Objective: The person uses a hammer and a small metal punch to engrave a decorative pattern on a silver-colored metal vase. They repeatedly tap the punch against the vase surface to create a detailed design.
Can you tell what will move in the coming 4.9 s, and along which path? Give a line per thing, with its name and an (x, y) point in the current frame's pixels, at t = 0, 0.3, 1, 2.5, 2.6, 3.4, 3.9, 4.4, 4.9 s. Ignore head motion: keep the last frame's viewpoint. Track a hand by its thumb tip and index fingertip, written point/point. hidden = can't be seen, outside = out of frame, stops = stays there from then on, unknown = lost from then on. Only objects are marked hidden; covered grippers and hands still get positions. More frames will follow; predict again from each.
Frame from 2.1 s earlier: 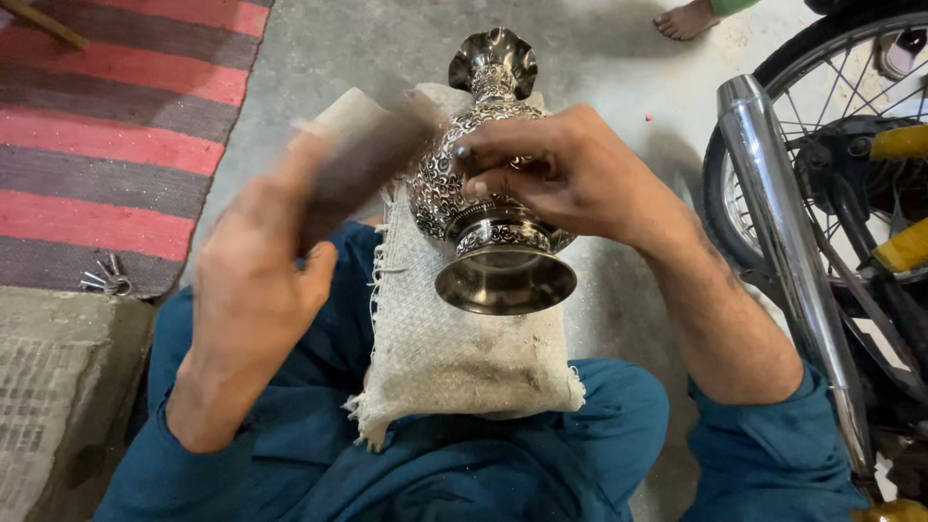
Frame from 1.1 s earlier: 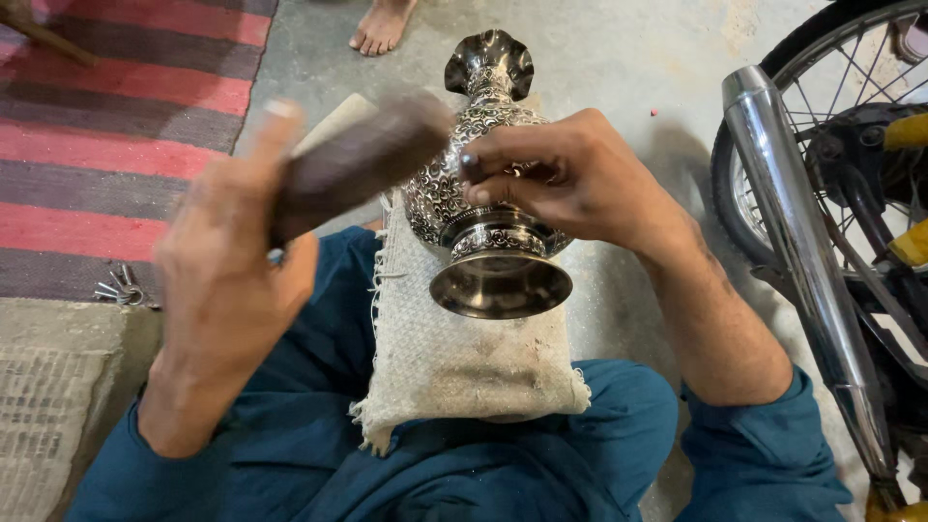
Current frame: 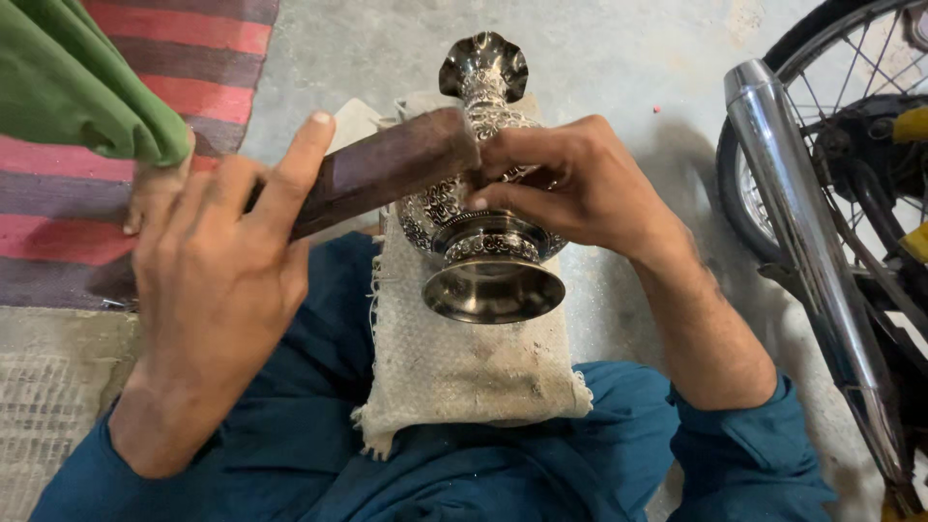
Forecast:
dark wooden mallet stick: (302, 200) (304, 187) (308, 176) (304, 175) (325, 150) (312, 171) (333, 153) (323, 170) (314, 168)
small metal punch: (473, 177) (476, 171) (485, 168) (489, 188) (492, 181) (496, 184) (499, 186) stops
left hand: (295, 234)/(316, 128) (300, 217)/(290, 97) (300, 219)/(303, 94) (295, 190)/(338, 91) (294, 197)/(348, 95) (307, 185)/(347, 65) (313, 196)/(359, 80) (306, 179)/(369, 90) (305, 174)/(374, 82)
right hand: (480, 193)/(471, 174) (486, 198)/(471, 168) (490, 196)/(476, 173) (492, 203)/(480, 175) (492, 205)/(482, 176) (496, 208)/(485, 185) (496, 212)/(487, 189) stops

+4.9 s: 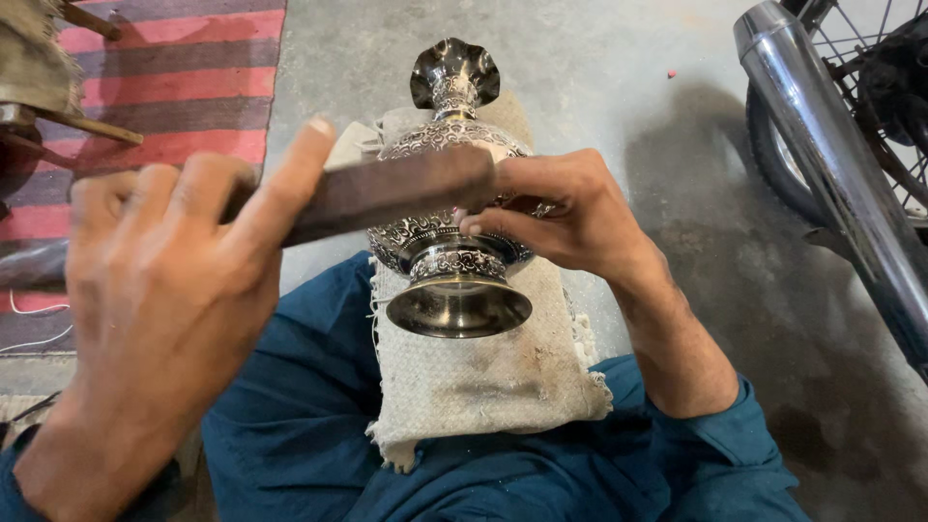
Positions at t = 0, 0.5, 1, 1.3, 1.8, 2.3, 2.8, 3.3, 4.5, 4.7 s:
dark wooden mallet stick: (268, 212) (263, 208) (261, 199) (287, 196) (280, 346) (330, 370) (327, 337) (346, 335) (324, 277) (325, 274)
small metal punch: (475, 200) (476, 204) (479, 196) (480, 203) (638, 215) (640, 259) (454, 201) (395, 215) (396, 218) (403, 217)
left hand: (268, 216)/(305, 122) (261, 207)/(323, 121) (262, 212)/(312, 115) (273, 202)/(335, 127) (303, 377)/(274, 325) (359, 380)/(335, 358) (393, 329)/(368, 321) (387, 368)/(354, 336) (334, 308)/(274, 239) (328, 303)/(269, 236)
right hand: (478, 221)/(468, 201) (475, 223)/(468, 206) (476, 223)/(469, 204) (479, 222)/(471, 207) (627, 209)/(626, 207) (636, 253)/(639, 237) (471, 231)/(451, 191) (417, 238)/(387, 211) (414, 238)/(386, 215) (422, 236)/(399, 218)

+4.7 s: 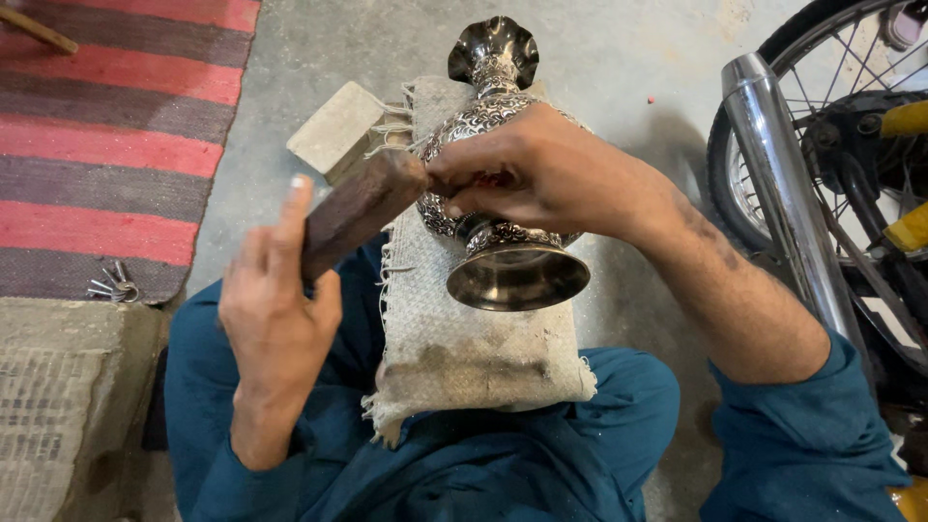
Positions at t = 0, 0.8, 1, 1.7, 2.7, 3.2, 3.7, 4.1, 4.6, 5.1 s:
dark wooden mallet stick: (334, 235) (287, 237) (280, 235) (293, 228) (337, 207) (332, 204) (326, 193) (321, 199) (316, 189) (317, 178)
small metal punch: (438, 186) (437, 182) (440, 182) (442, 175) (465, 174) (476, 173) (475, 167) (480, 171) (488, 172) (492, 166)
left hand: (327, 266)/(284, 183) (328, 258)/(277, 175) (324, 259)/(277, 178) (332, 256)/(284, 168) (324, 243)/(297, 151) (322, 229)/(289, 132) (316, 228)/(304, 130) (307, 221)/(304, 118) (298, 217)/(303, 115) (303, 204)/(323, 111)
right hand: (455, 208)/(433, 186) (457, 206)/(434, 179) (458, 205)/(435, 182) (462, 204)/(438, 170) (476, 199)/(451, 165) (484, 195)/(464, 158) (488, 199)/(471, 161) (494, 195)/(474, 159) (493, 192)/(479, 157) (497, 195)/(486, 160)

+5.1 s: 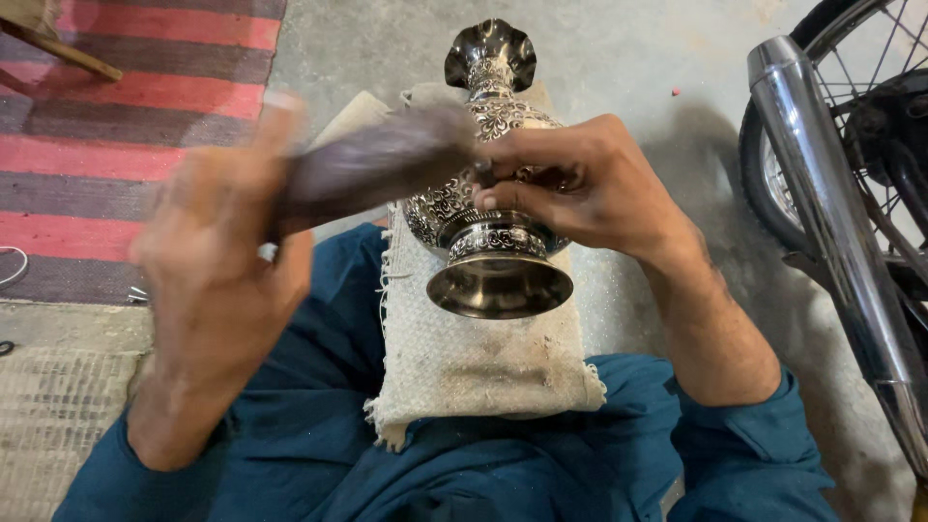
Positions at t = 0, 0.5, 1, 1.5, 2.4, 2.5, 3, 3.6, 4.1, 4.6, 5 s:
dark wooden mallet stick: (307, 191) (300, 176) (296, 150) (331, 171) (340, 121) (319, 158) (314, 143) (343, 144) (331, 141) (300, 189) (335, 343)
small metal punch: (484, 171) (491, 169) (497, 170) (504, 171) (510, 172) (509, 172) (514, 168) (521, 172) (515, 192) (643, 151) (587, 277)
left hand: (299, 216)/(304, 128) (293, 204)/(332, 121) (311, 203)/(300, 80) (308, 209)/(331, 107) (287, 163)/(358, 72) (299, 172)/(355, 70) (288, 152)/(361, 65) (311, 160)/(376, 51) (327, 136)/(400, 64) (278, 257)/(274, 160) (342, 359)/(335, 300)
right hand: (491, 201)/(478, 166) (493, 201)/(481, 168) (498, 200)/(488, 162) (501, 201)/(499, 178) (507, 199)/(501, 170) (506, 198)/(501, 170) (507, 197)/(501, 170) (511, 202)/(504, 176) (516, 202)/(512, 182) (622, 159)/(622, 151) (580, 283)/(574, 278)

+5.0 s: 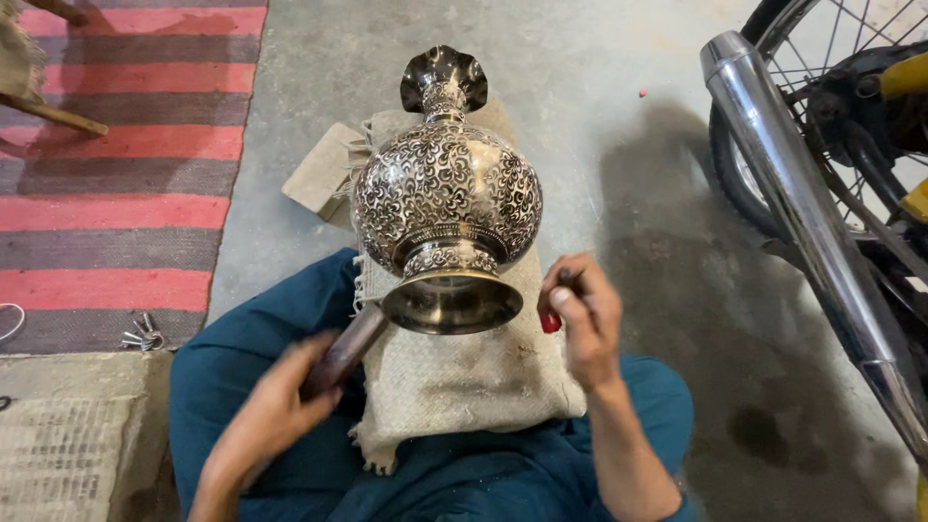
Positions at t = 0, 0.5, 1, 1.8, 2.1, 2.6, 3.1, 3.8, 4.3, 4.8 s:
dark wooden mallet stick: (326, 370) (318, 382) (304, 401) (296, 334) (313, 316) (339, 320) (315, 297) (289, 281) (285, 276) (317, 266)
small metal punch: (563, 283) (572, 277) (581, 271) (417, 183) (395, 208) (396, 212) (396, 213) (399, 208) stops
left hand: (334, 385)/(323, 327) (501, 290)/(522, 262) (438, 278)/(429, 266) (362, 356)/(322, 322) (379, 333)/(331, 293) (377, 347)/(333, 301) (356, 328)/(288, 264) (333, 309)/(278, 233) (327, 302)/(272, 228) (322, 297)/(268, 226)
right hand: (556, 289)/(551, 285) (492, 296)/(493, 299) (550, 256)/(550, 274) (438, 213)/(410, 173) (421, 231)/(392, 205) (420, 235)/(392, 209) (421, 236)/(396, 210) (420, 231)/(401, 212) (418, 229)/(400, 216) (424, 226)/(397, 209)

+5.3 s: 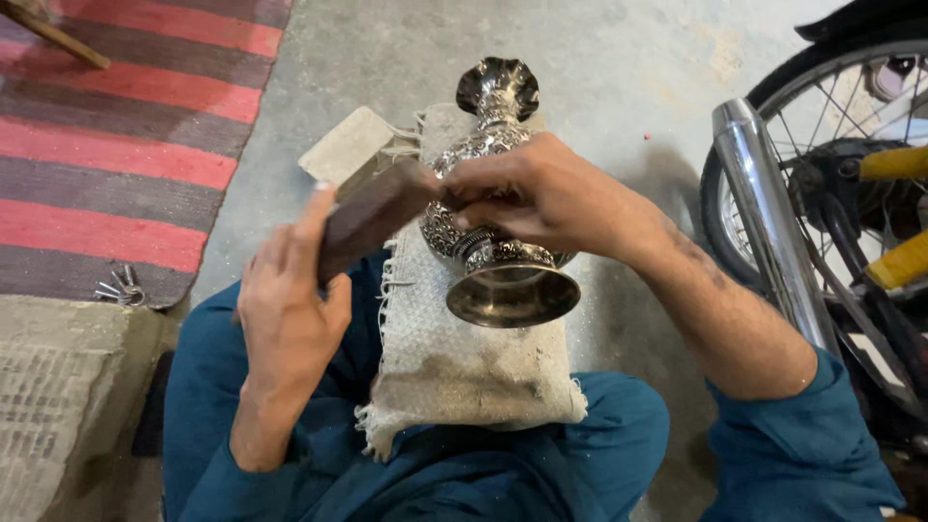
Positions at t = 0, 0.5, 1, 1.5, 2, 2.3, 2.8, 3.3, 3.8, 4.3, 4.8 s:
dark wooden mallet stick: (345, 235) (343, 223) (335, 210) (337, 207) (329, 199) (297, 199) (342, 208) (338, 198) (334, 193) (335, 184) (339, 171)
small metal punch: (448, 196) (453, 190) (455, 187) (461, 186) (467, 184) (473, 185) (478, 186) (483, 184) (491, 181) (496, 179) (499, 180)
left hand: (337, 273)/(303, 193) (341, 265)/(306, 181) (331, 260)/(293, 171) (330, 254)/(302, 162) (334, 249)/(306, 155) (329, 243)/(301, 150) (331, 223)/(329, 128) (318, 229)/(342, 134) (323, 223)/(340, 124) (328, 219)/(351, 108) (332, 216)/(349, 109)
right hand: (462, 223)/(438, 196) (465, 223)/(446, 195) (469, 222)/(455, 190) (473, 214)/(455, 182) (482, 211)/(464, 179) (479, 217)/(468, 188) (483, 215)/(477, 190) (487, 214)/(478, 188) (492, 210)/(484, 185) (498, 209)/(488, 181) (501, 211)/(491, 179)

